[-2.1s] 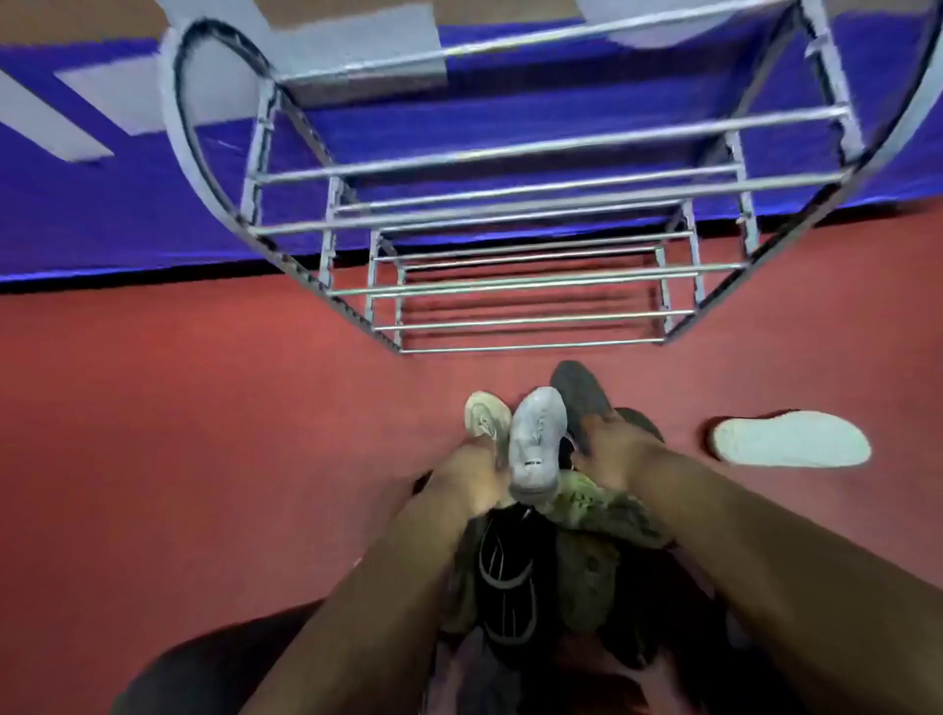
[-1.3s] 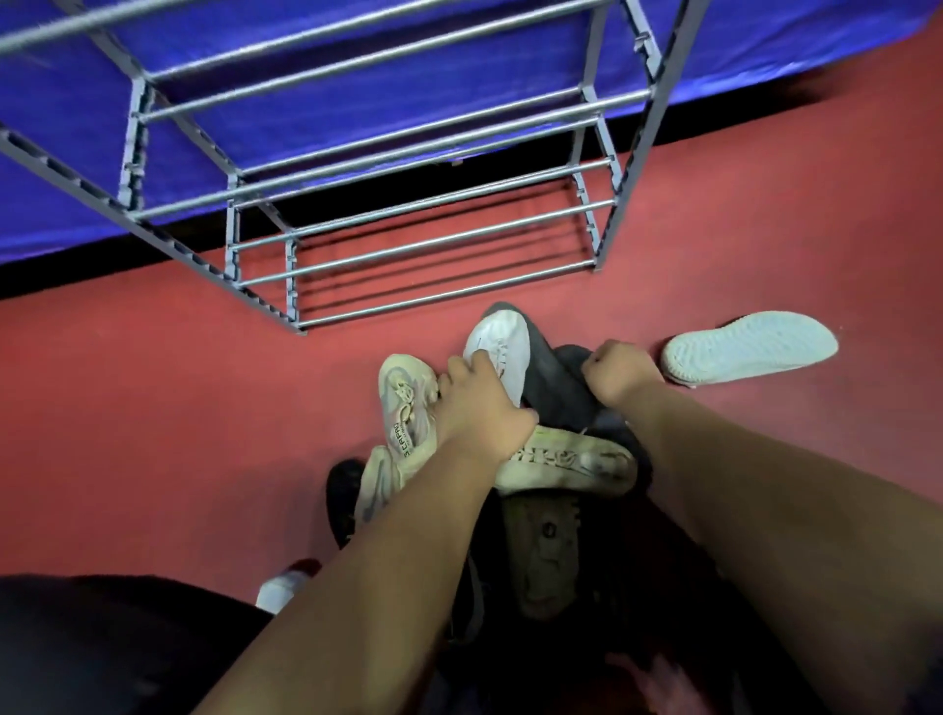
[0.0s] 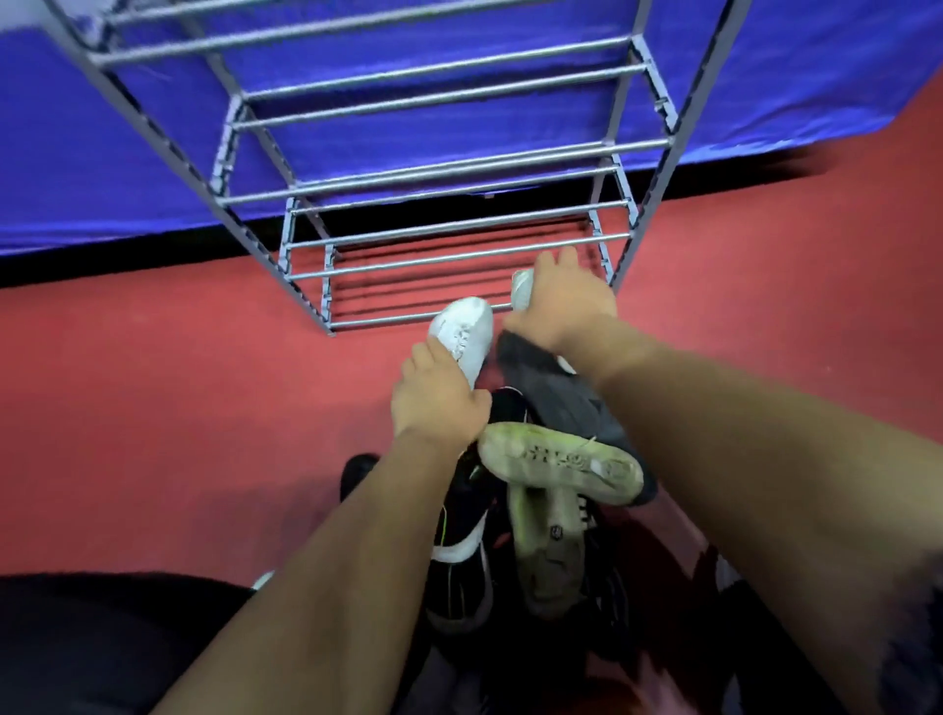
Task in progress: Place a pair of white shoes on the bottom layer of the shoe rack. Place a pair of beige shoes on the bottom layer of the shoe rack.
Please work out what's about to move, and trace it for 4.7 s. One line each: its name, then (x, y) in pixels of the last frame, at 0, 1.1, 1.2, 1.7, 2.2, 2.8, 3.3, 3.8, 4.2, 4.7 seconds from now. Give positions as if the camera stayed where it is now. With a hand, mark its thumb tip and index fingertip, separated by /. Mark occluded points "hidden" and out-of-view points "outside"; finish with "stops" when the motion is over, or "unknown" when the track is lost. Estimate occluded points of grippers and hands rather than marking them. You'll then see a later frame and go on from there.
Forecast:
white sneaker: (460, 346) (445, 390) (445, 386) (414, 360) (353, 294) (360, 266) (358, 267) (358, 277) stops
white sneaker: (533, 302) (521, 384) (522, 381) (489, 347) (436, 279) (413, 255) (410, 266) stops
beige and gray chunky sneaker: (423, 390) (423, 390) (423, 390) (423, 390) (423, 390) (423, 390) (423, 390) (423, 390) (423, 390) (425, 410)
beige and gray chunky sneaker: (391, 471) (391, 471) (391, 471) (391, 471) (391, 471) (391, 471) (391, 471) (391, 471) (391, 471) (387, 532)
left hand: (475, 393)/(436, 354) (477, 424)/(413, 399) (477, 421)/(418, 400) (435, 402)/(381, 374) (370, 328)/(321, 308) (373, 295)/(345, 298) (378, 309)/(339, 296) (347, 329)/(338, 313) (408, 389)/(410, 412) (395, 461)/(392, 448)
right hand: (508, 317)/(545, 274) (492, 440)/(543, 422) (489, 434)/(544, 413) (487, 394)/(518, 355) (437, 312)/(449, 284) (403, 282)/(431, 262) (403, 315)/(419, 309) (419, 320)/(422, 295) (454, 366)/(459, 373) (405, 461)/(444, 406)

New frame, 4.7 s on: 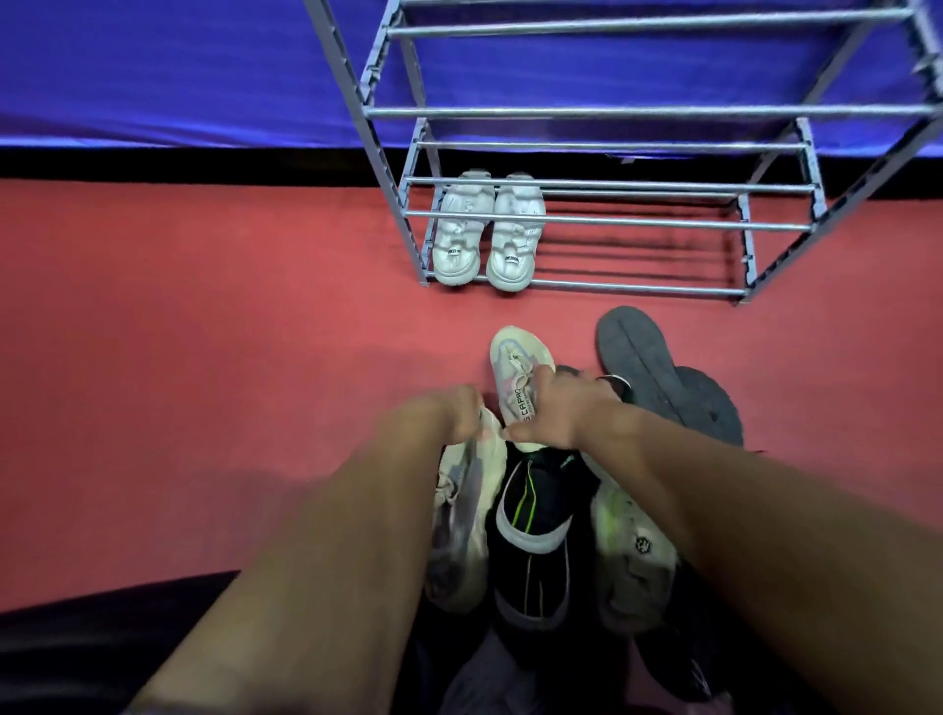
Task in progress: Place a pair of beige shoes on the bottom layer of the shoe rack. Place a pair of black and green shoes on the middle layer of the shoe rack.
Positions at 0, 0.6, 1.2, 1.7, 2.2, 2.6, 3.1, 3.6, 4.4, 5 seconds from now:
beige and gray chunky sneaker: (522, 383) (580, 364) (575, 359) (628, 317) (701, 249) (715, 219) (704, 222) (711, 223) (714, 237) (714, 237)
beige and gray chunky sneaker: (466, 504) (465, 432) (477, 410) (560, 305) (624, 263) (639, 220) (644, 231) (651, 227) stops
left hand: (482, 431)/(477, 416) (499, 396)/(459, 401) (492, 421)/(493, 411) (577, 308)/(545, 315) (633, 291)/(615, 295) (651, 257)/(635, 264) (662, 302)/(625, 263) (652, 286)/(634, 264) (623, 308)/(623, 297) (578, 465)/(552, 439)
right hand: (498, 435)/(542, 383) (574, 397)/(603, 384) (564, 395)/(610, 369) (630, 344)/(654, 353) (692, 274)/(718, 281) (713, 251)/(719, 268) (694, 256)/(707, 277) (704, 275)/(725, 272) (684, 287)/(694, 273) (617, 435)/(628, 392)

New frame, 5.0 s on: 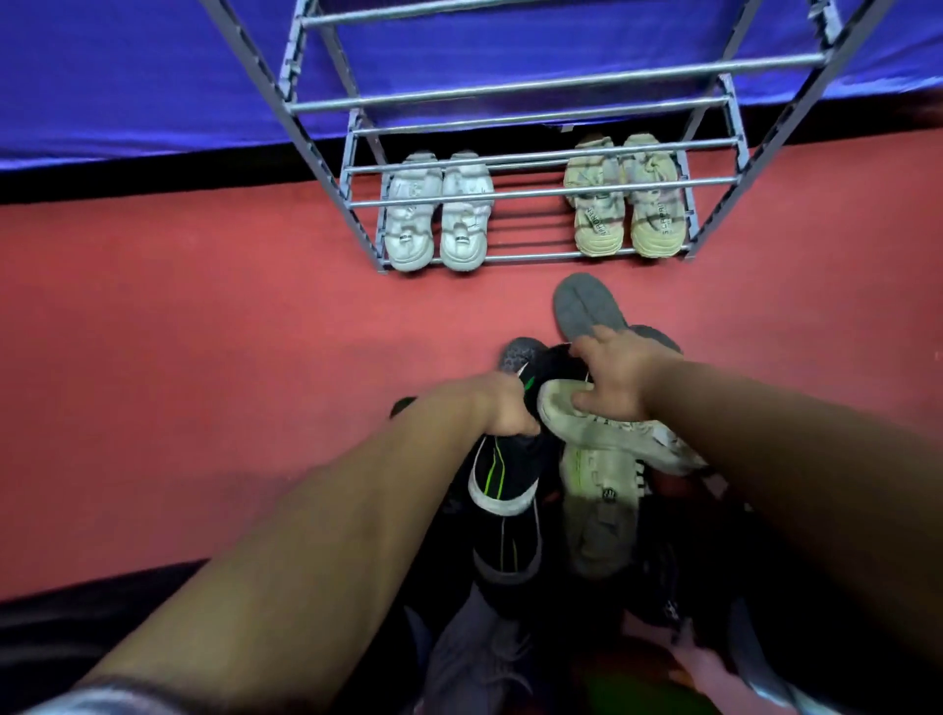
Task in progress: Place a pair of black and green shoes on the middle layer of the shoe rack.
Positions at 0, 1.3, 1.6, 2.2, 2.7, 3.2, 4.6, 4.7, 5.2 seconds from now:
black and green sneaker: (511, 442) (437, 407) (438, 407) (434, 370) (402, 222) (401, 178) (386, 145) (382, 155) (382, 155)
black and green sneaker: (507, 543) (497, 483) (496, 474) (532, 451) (501, 224) (497, 162) (457, 144) (457, 152) (457, 152)
beige knit sneaker with lime stripe: (619, 429) (592, 387) stops
left hand: (536, 427)/(512, 406) (464, 463)/(427, 452) (473, 470)/(417, 451) (442, 401)/(421, 404) (426, 256)/(385, 263) (421, 207)/(381, 227) (391, 212)/(353, 194) (385, 235)/(363, 228) (453, 429)/(448, 420)
right hand: (569, 394)/(578, 353) (471, 485)/(522, 437) (450, 537)/(524, 441) (499, 457)/(514, 454) (472, 275)/(527, 248) (476, 192)/(523, 182) (462, 188)/(488, 164) (491, 199)/(498, 186) (519, 404)/(504, 381)

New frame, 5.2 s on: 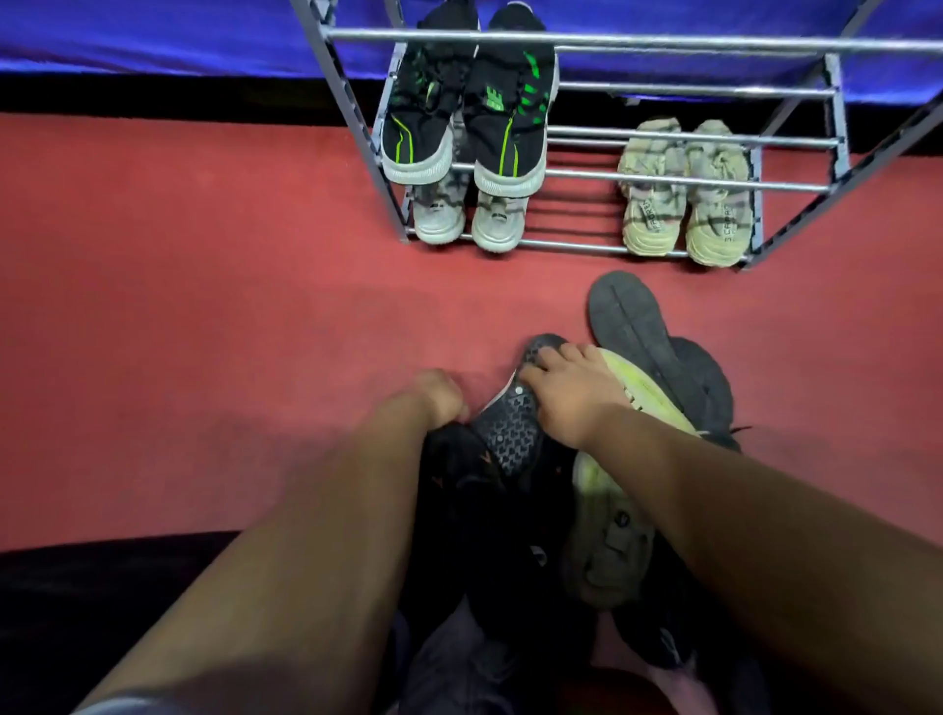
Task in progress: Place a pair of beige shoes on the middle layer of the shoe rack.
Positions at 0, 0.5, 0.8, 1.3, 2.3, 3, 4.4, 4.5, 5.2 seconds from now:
beige knit sneaker with lime stripe: (642, 398) (642, 398) (642, 398) (656, 434) (690, 370) (688, 347) (866, 44) (865, 35) (819, 66)
beige knit sneaker with lime stripe: (610, 528) (610, 528) (610, 528) (614, 517) (567, 414) (538, 372) (671, 103) (682, 89) (697, 51)
left hand: (464, 426)/(460, 414) (434, 431)/(410, 427) (429, 397)/(403, 386) (595, 462)/(572, 457) (542, 370)/(550, 365) (549, 424)/(515, 402) (672, 149)/(629, 152) (688, 134)/(641, 139) (719, 130)/(649, 105)
right hand: (542, 409)/(527, 381) (537, 401)/(518, 357) (545, 390)/(554, 339) (622, 458)/(657, 385) (659, 379)/(697, 342) (645, 404)/(713, 363) (798, 133)/(847, 109) (805, 113)/(838, 106) (770, 145)/(827, 116)

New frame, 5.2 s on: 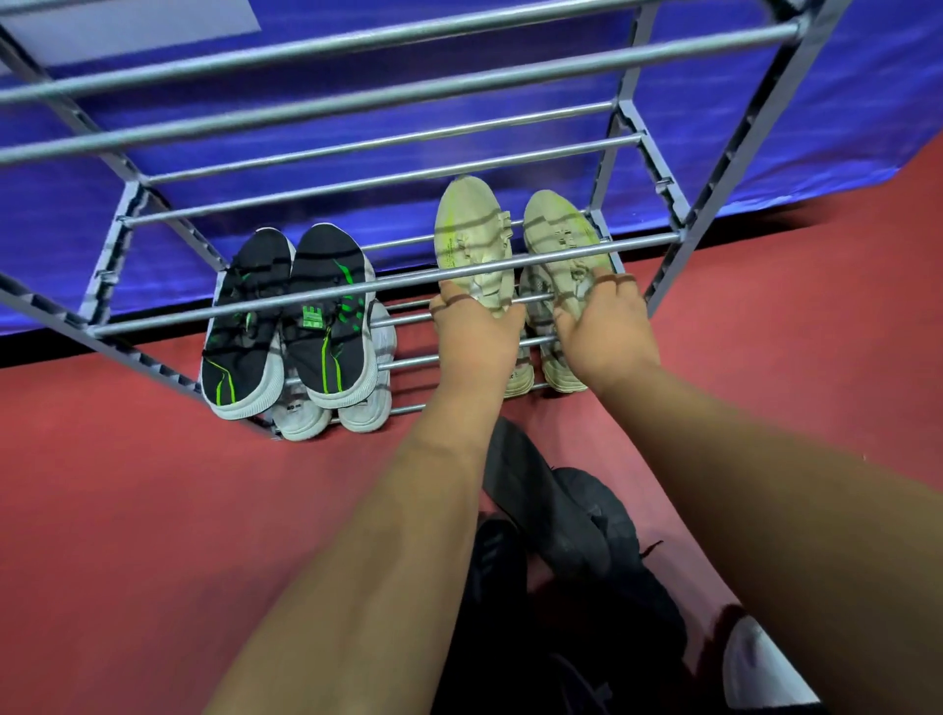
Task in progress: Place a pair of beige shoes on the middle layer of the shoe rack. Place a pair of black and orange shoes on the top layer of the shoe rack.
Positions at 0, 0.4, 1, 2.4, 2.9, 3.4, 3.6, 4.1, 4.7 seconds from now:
beige knit sneaker with lime stripe: (567, 255) (570, 265) (582, 268) stops
beige knit sneaker with lime stripe: (474, 251) (487, 276) (504, 255) stops
black sneaker with orange heel tab: outside outside outside outside outside outside outside outside (305, 606)
black sneaker with orange heel tab: (498, 575) (498, 575) (498, 575) (447, 658) outside outside outside outside outside
white knit sneaker with dark patterned sole: (449, 566) (449, 566) (439, 599) (389, 448) (394, 573) (424, 533) (427, 538) (418, 487) (418, 487)
black sneaker with blue lettering and orange marks: (355, 684) (355, 684) (355, 684) (355, 684) outside outside outside outside (369, 626)
left hand: (516, 306)/(455, 292) (496, 346)/(474, 335) (412, 642)/(399, 642) (354, 536)/(356, 504) (363, 669)/(346, 667) (331, 591)/(341, 570) (301, 624)/(299, 617) (330, 619)/(333, 644) (416, 586)/(329, 582)
right hand: (562, 309)/(600, 275) (573, 355)/(599, 309) (466, 597)/(477, 547) (457, 592)/(515, 508) (452, 614)/(459, 535) (496, 551)/(493, 495) (497, 554)/(512, 509) (433, 607)/(458, 597) (491, 589)/(535, 548)

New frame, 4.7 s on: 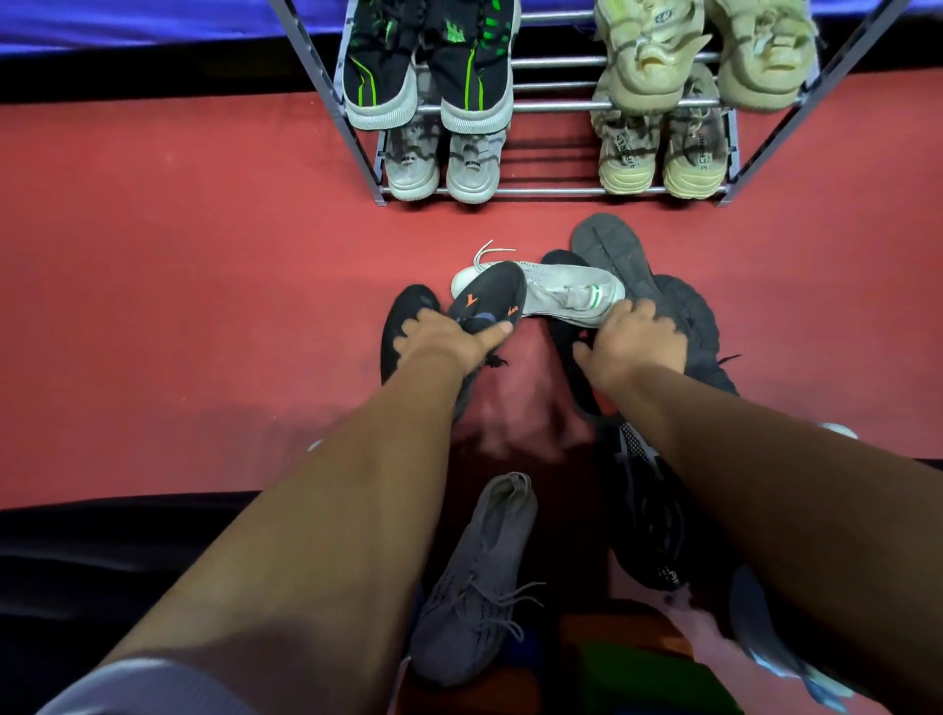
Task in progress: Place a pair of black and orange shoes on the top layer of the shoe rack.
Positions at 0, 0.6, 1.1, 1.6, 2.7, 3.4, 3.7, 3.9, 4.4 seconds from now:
black sneaker with orange heel tab: (407, 327) (407, 327) (413, 339) (412, 349) (373, 246) outside outside outside outside
black sneaker with orange heel tab: (578, 342) (622, 339) (688, 306) (640, 308) hidden hidden hidden hidden hidden
black sneaker with blue lettering and orange marks: (479, 324) (475, 321) (524, 309) stops
left hand: (510, 325)/(425, 319) (499, 377)/(445, 340) (440, 359)/(417, 361) (451, 407)/(386, 385) (393, 328)/(361, 318) outside outside outside outside
right hand: (577, 342)/(624, 320) (561, 368)/(616, 332) (618, 312)/(676, 257) (600, 257)/(624, 288) (602, 214)/(608, 136) outside outside outside outside

